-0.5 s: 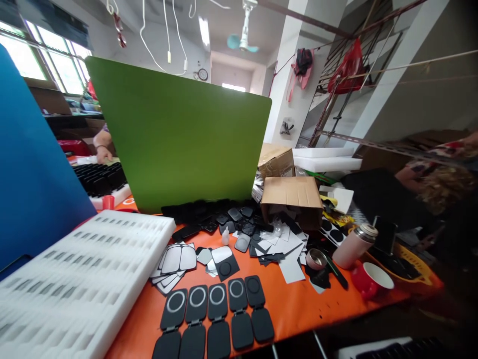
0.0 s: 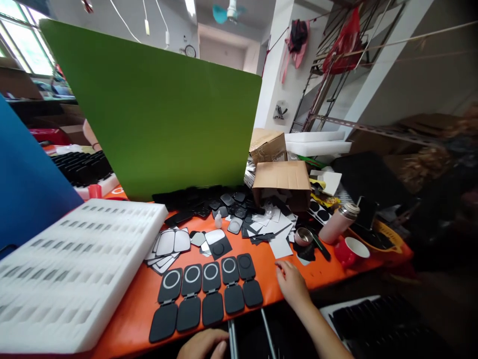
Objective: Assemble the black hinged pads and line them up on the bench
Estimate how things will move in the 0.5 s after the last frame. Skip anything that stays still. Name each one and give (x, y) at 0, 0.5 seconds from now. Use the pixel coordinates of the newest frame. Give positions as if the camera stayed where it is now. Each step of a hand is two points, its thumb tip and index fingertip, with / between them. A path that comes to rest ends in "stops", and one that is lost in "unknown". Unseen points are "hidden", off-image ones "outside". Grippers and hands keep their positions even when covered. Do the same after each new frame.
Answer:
right hand: (281, 269)/(276, 265) (300, 276)/(299, 275)

